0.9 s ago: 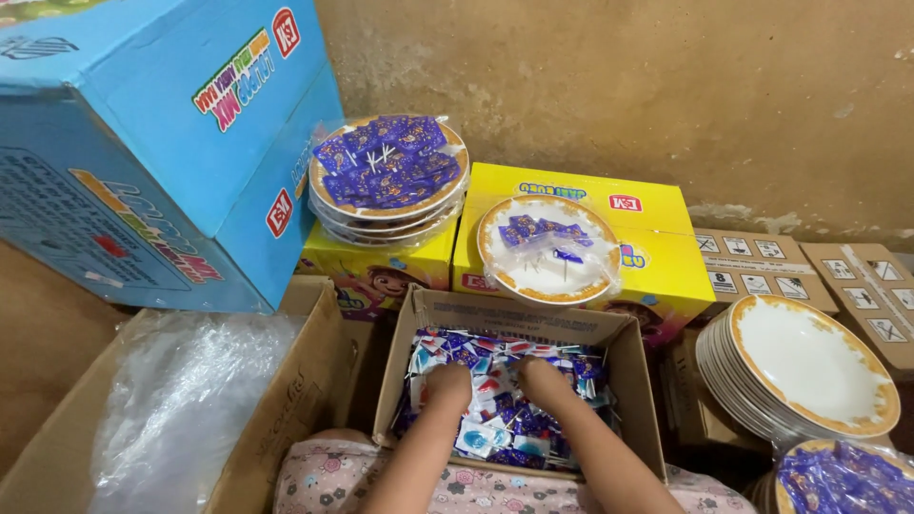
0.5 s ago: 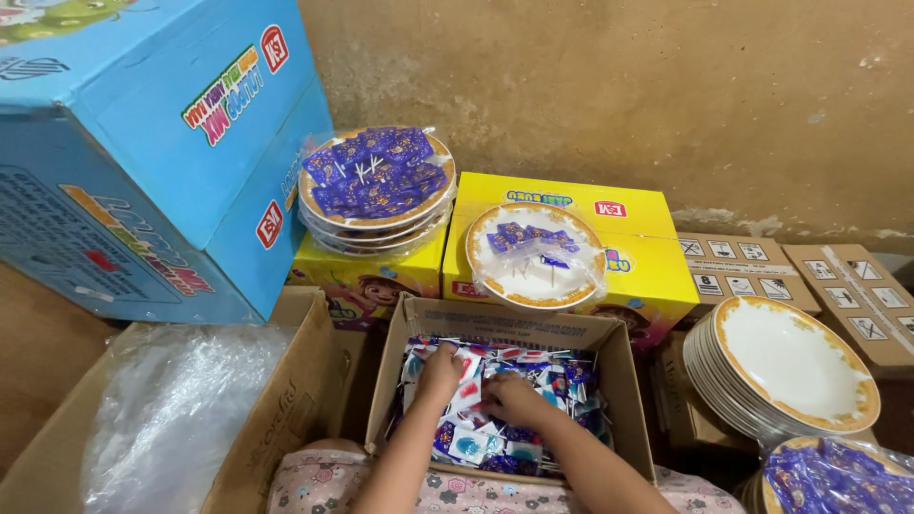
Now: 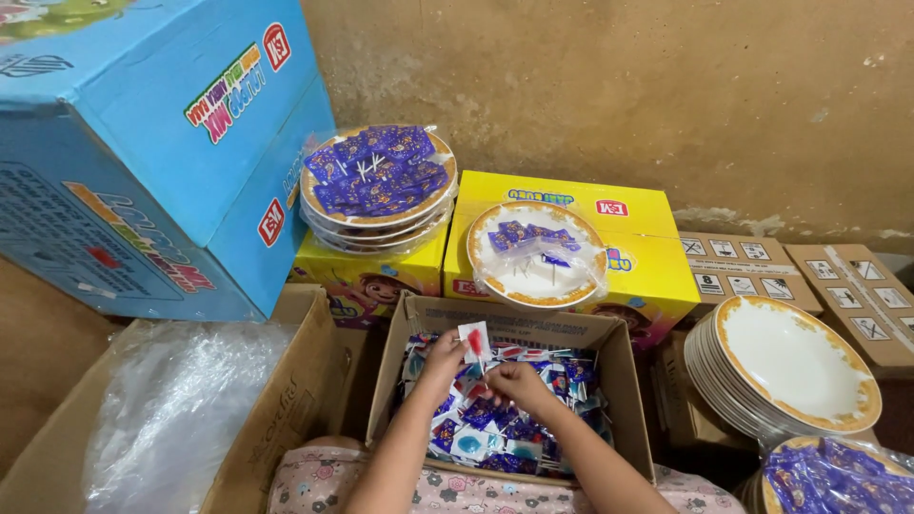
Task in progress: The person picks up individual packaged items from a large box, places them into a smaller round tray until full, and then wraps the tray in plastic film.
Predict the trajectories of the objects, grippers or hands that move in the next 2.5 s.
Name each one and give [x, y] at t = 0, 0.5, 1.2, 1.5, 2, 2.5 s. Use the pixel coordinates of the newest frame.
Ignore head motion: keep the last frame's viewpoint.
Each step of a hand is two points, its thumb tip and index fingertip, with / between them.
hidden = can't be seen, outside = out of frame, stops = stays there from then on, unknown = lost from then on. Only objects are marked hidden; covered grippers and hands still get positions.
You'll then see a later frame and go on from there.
purple-wrapped lollipop: [474, 343] [467, 374] [552, 270] [556, 252] [563, 259] [563, 259]
purple-wrapped lollipop: hidden hidden hidden hidden [518, 346] [497, 353]
left hand: [466, 341]/[466, 332] [458, 417]/[459, 415] [471, 428]/[472, 422] [477, 425]/[486, 410] [506, 369]/[501, 360] [523, 380]/[516, 372]
right hand: [486, 377]/[484, 383] [507, 379]/[507, 383] [583, 302]/[583, 315] [565, 280]/[560, 275] [520, 375]/[519, 389] [529, 390]/[530, 402]

